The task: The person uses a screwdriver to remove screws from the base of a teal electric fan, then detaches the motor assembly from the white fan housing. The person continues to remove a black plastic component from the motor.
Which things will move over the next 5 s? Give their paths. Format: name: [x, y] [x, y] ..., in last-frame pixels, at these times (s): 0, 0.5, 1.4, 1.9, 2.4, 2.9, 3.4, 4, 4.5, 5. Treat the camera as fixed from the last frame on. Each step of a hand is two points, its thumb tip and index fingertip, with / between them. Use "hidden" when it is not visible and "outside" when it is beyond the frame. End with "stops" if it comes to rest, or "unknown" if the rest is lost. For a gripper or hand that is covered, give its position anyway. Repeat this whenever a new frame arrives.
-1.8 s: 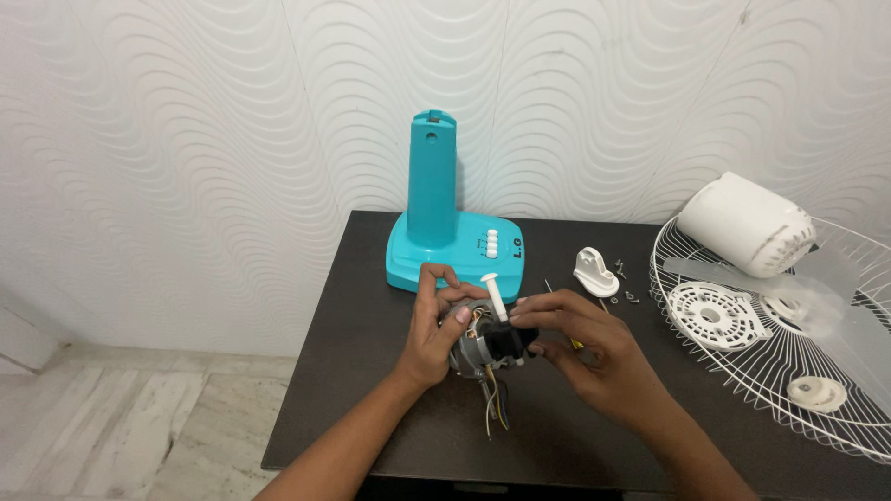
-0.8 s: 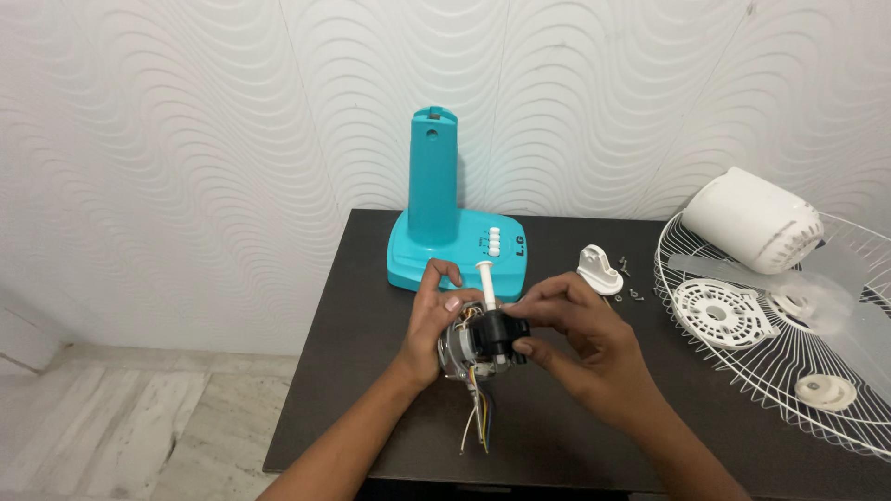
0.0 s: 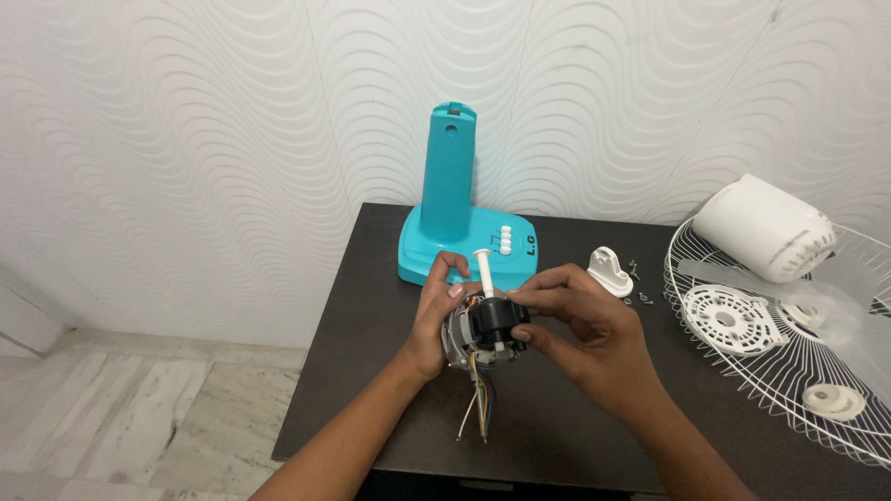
grey metal fan motor with wires: [462, 337] [462, 336] [481, 326] [467, 315] [486, 346] [497, 351] [454, 304] [466, 297] [463, 301] [485, 325]
black plastic gearbox with white knob: [496, 317] [498, 316] [580, 278] [534, 348] [544, 346] [565, 304] [538, 347] [520, 344] [532, 337] [570, 305]
left hand: [460, 283]/[465, 272] [461, 282]/[467, 270] [458, 284]/[465, 273] [437, 271]/[454, 271] [470, 300]/[477, 286] [485, 313]/[475, 293] [417, 269]/[446, 265] [429, 262]/[468, 257] [430, 256]/[463, 255] [460, 281]/[476, 269]
right hand: [519, 337]/[510, 299] [519, 337]/[515, 298] [579, 296]/[582, 261] [523, 368]/[522, 322] [525, 365]/[528, 319] [585, 313]/[573, 288] [524, 362]/[529, 326] [501, 358]/[505, 306] [548, 351]/[529, 319] [598, 295]/[570, 288]

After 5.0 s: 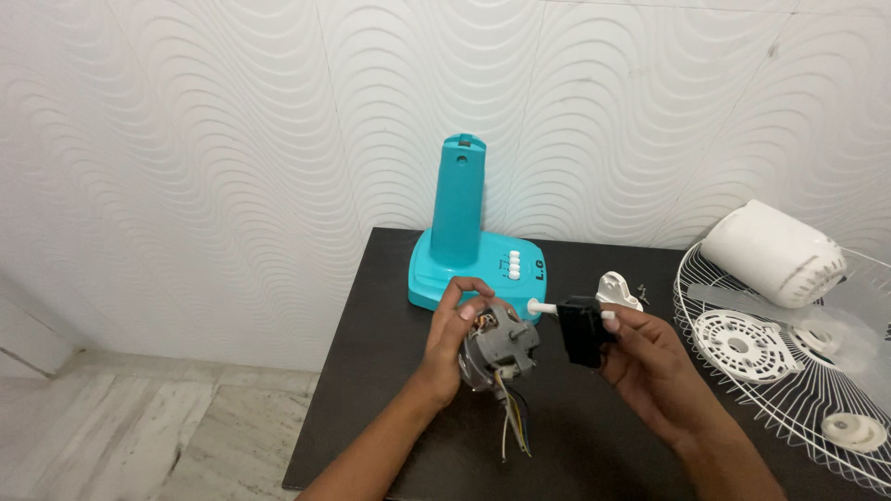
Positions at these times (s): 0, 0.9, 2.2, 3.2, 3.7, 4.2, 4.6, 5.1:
grey metal fan motor with wires: [497, 348] [491, 362] [474, 371] [484, 370] [525, 369] [539, 360] [542, 363] [547, 354]
black plastic gearbox with white knob: [582, 328] [526, 349] [495, 352] [483, 345] [511, 345] [511, 349] [505, 342] [455, 305]
left hand: [473, 304]/[488, 292] [487, 314]/[493, 300] [467, 309]/[486, 295] [461, 305]/[500, 277] [469, 290]/[511, 298] [542, 397]/[504, 320] [520, 363]/[499, 311] [456, 312]/[444, 282]
right hand: [609, 318]/[581, 311] [552, 366]/[532, 329] [516, 382]/[520, 332] [495, 411]/[508, 323] [523, 403]/[550, 331] [529, 398]/[565, 334] [528, 398]/[568, 333] [538, 393]/[579, 328]

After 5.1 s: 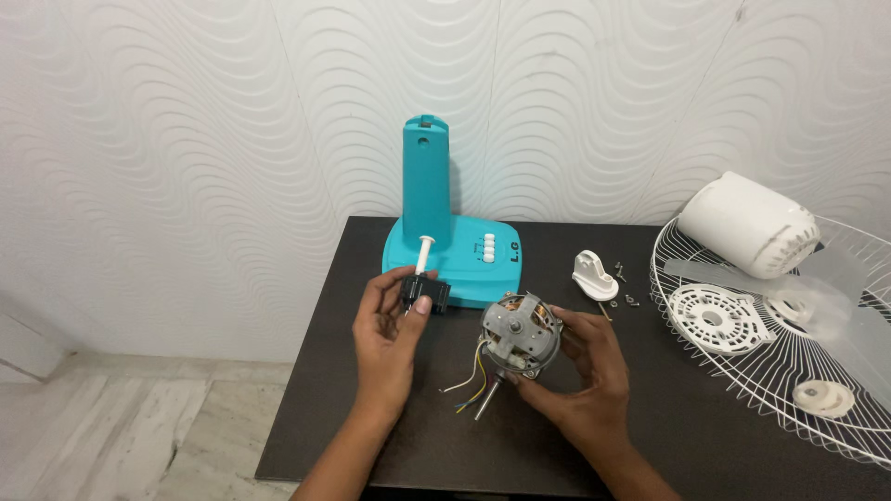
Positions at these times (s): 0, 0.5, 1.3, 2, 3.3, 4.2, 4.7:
grey metal fan motor with wires: [519, 335] [547, 318] [558, 339] [515, 343] [536, 296] [501, 347] [502, 353]
black plastic gearbox with white knob: [425, 291] [427, 306] [427, 317] [426, 315] [431, 305] [446, 312] [454, 330]
left hand: [426, 298]/[413, 268] [431, 311]/[421, 285] [419, 316]/[429, 290] [420, 315]/[425, 288] [425, 311]/[424, 292] [437, 310]/[443, 297] [469, 345]/[444, 313]
right hand: [512, 375]/[550, 308] [561, 340]/[565, 302] [587, 345]/[555, 307] [509, 386]/[531, 277] [539, 307]/[554, 283] [499, 383]/[492, 314] [489, 392]/[501, 328]

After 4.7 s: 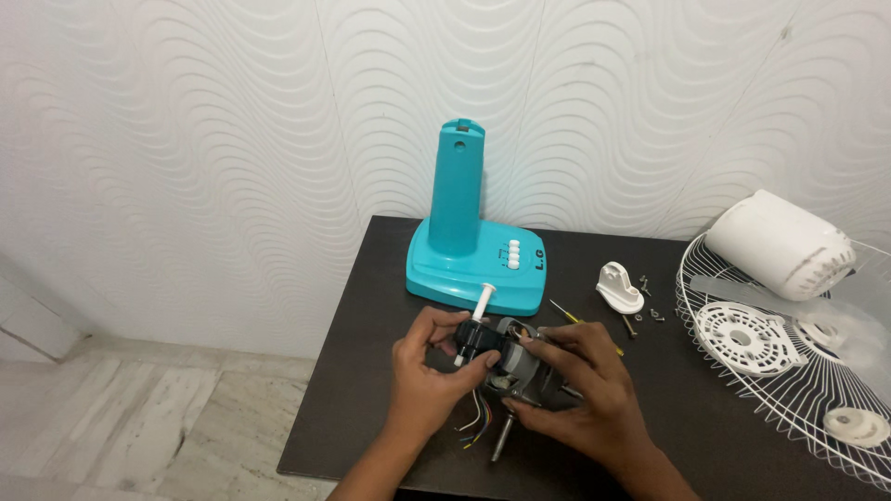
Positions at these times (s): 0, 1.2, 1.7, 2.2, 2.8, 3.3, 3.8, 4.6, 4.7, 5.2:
grey metal fan motor with wires: [526, 366] [560, 341] [539, 336] [541, 336] [535, 334] [532, 340] [540, 340] stops
black plastic gearbox with white knob: [477, 340] [569, 316] [538, 310] [532, 318] [526, 314] [534, 325] stops
left hand: [492, 356]/[467, 322] [572, 378]/[582, 277] [568, 369]/[532, 281] [568, 370]/[527, 281] [566, 361]/[511, 266] [562, 375]/[519, 268] [566, 375]/[524, 271] [572, 377]/[528, 279] [570, 378]/[533, 286] [569, 377]/[524, 279]
right hand: [511, 405]/[527, 341] [536, 376]/[614, 324] [531, 374]/[575, 329] [532, 375]/[586, 329] [532, 380]/[593, 318] [539, 372]/[549, 310] [562, 353]/[571, 309] [555, 367]/[539, 326] [552, 367]/[541, 327] [563, 364]/[543, 323]

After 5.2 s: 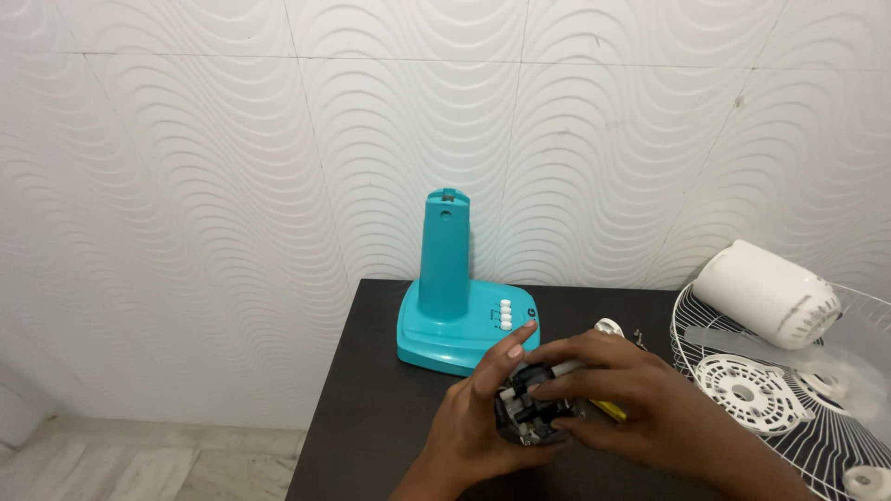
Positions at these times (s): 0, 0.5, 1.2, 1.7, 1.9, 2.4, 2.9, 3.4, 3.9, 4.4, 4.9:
grey metal fan motor with wires: [533, 412] [536, 407] [544, 411] [545, 410] [545, 411] [546, 412] [556, 416] [548, 410] [535, 403] stops
black plastic gearbox with white knob: [533, 394] [536, 390] [539, 394] [540, 394] [540, 395] [541, 396] [552, 402] [541, 392] [525, 384] stops
left hand: [568, 442]/[516, 344] [570, 435]/[519, 362] [573, 444]/[537, 364] [571, 442]/[537, 368] [572, 443]/[540, 367] [572, 443]/[541, 366] [577, 448]/[558, 378] [570, 440]/[541, 370] [566, 434]/[526, 357] [561, 424]/[520, 352] [562, 427]/[520, 354]
right hand: [561, 429]/[537, 387] [572, 422]/[550, 381] [566, 387]/[549, 383] [568, 390]/[552, 380] [568, 386]/[550, 381] [571, 385]/[552, 380] [588, 404]/[564, 395] [765, 347]/[743, 322] [764, 400]/[761, 392] [671, 388]/[665, 359] [677, 388]/[676, 332]

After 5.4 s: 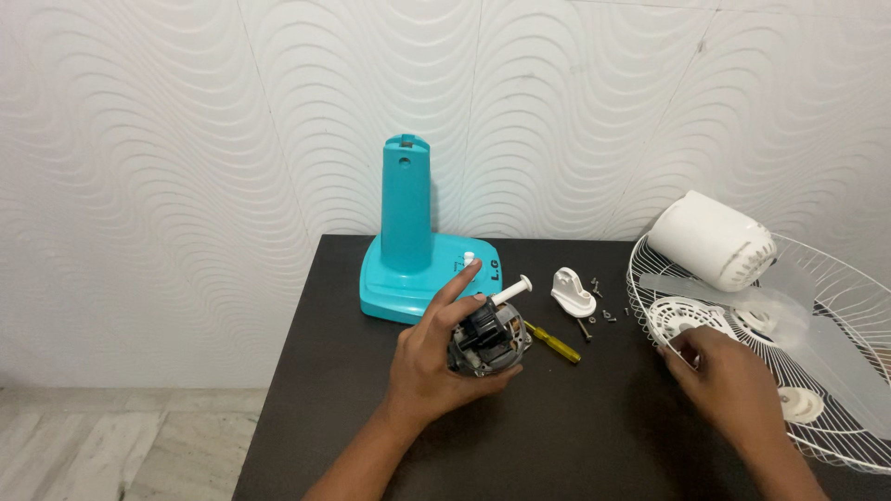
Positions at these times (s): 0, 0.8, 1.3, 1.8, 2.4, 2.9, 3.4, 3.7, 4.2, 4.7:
grey metal fan motor with wires: [489, 342] [490, 341] [494, 342] [492, 343] [501, 348] [506, 346] [506, 348] [503, 345] stops
black plastic gearbox with white knob: [480, 324] [482, 324] [485, 325] [485, 326] [501, 333] [507, 338] [506, 340] [503, 336] stops
small metal screw: [611, 320] [611, 320] [615, 319] hidden hidden hidden hidden hidden [556, 360] [535, 352]
left hand: [523, 368]/[481, 295] [524, 366]/[484, 297] [524, 369]/[484, 297] [524, 371]/[485, 299] [530, 371]/[502, 306] [530, 370]/[507, 312] [530, 370]/[506, 316] [530, 368]/[500, 313] [530, 372]/[504, 313] [531, 361]/[497, 308]
right hand: [664, 355]/[678, 350] [660, 350]/[677, 349] [621, 334]/[625, 319] [612, 344]/[619, 333] [581, 367]/[571, 348] [556, 386]/[527, 341] [557, 384]/[526, 342] [554, 384]/[526, 341] [569, 376]/[565, 354] [545, 378]/[541, 355]

